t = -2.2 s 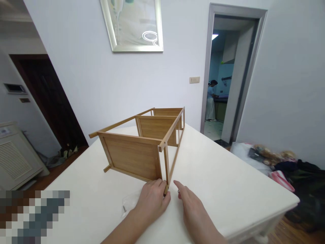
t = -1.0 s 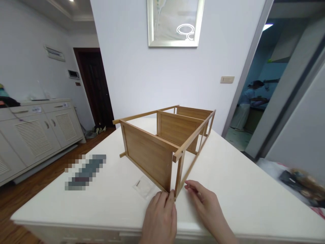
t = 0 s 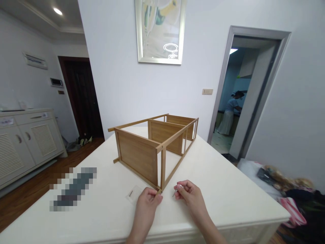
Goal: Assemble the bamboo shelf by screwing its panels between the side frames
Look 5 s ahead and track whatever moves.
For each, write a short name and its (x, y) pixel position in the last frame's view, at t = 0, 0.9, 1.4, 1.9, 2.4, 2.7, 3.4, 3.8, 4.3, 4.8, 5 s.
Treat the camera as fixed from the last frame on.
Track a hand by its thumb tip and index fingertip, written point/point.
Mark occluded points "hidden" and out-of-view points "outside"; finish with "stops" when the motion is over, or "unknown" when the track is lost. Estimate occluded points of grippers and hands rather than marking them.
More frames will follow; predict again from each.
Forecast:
small metal hex key: (175, 193) (173, 189) (163, 184) (162, 181) (167, 183) (171, 182) (166, 188) (159, 183) (166, 179) (172, 189) (163, 187)
small clear plastic screw bag: (134, 195) (134, 195) (134, 195) (134, 195) (137, 193) (112, 183) (108, 177) stops
left hand: (163, 193)/(157, 195) (158, 185)/(160, 184) (159, 184)/(163, 183) (154, 199)/(157, 191) (151, 212)/(148, 199) (129, 189)/(123, 181) (156, 192)/(158, 186) (154, 187)/(159, 188) (155, 179)/(164, 181) stops
right hand: (177, 184)/(178, 185) (177, 186)/(178, 185) (167, 181)/(167, 182) (166, 178)/(165, 179) (171, 181)/(170, 182) (176, 181)/(174, 181) (170, 184)/(170, 185) (164, 177)/(163, 180) (173, 177)/(171, 178) (176, 187)/(176, 188) (169, 185)/(168, 186)

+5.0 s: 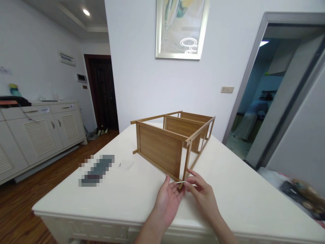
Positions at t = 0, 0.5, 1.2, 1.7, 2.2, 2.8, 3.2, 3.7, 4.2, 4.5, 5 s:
small metal hex key: (180, 182) (190, 186) (191, 188) (191, 187) (190, 188) (189, 188) (189, 188) (188, 188) (190, 190) (190, 189) (189, 188)
right hand: (186, 181)/(184, 182) (195, 186)/(195, 188) (195, 189)/(197, 193) (196, 188)/(197, 193) (194, 189)/(194, 193) (192, 191)/(191, 191) (192, 197)/(189, 190) (193, 191)/(188, 191) (196, 187)/(196, 189) (194, 191)/(195, 187) (193, 189)/(193, 190)

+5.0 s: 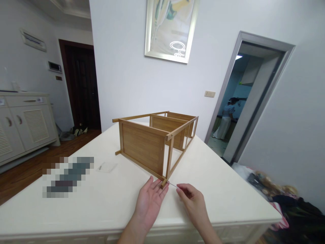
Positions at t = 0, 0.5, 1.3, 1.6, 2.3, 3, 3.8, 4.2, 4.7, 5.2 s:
left hand: (155, 176)/(160, 177) (154, 176)/(159, 177) (154, 177)/(159, 177) (155, 177)/(159, 177) (155, 177)/(159, 178) (155, 176)/(159, 177) (154, 177)/(159, 178) (155, 177)/(159, 178) (154, 177)/(159, 178) (166, 186)/(162, 180)
right hand: (177, 187)/(177, 187) (176, 193)/(175, 189) (174, 191)/(171, 189) (175, 186)/(173, 188) (176, 183)/(177, 184) (178, 190)/(177, 186) (178, 188)/(176, 187) (178, 189)/(176, 188) (178, 188)/(176, 187) (179, 190)/(174, 191)

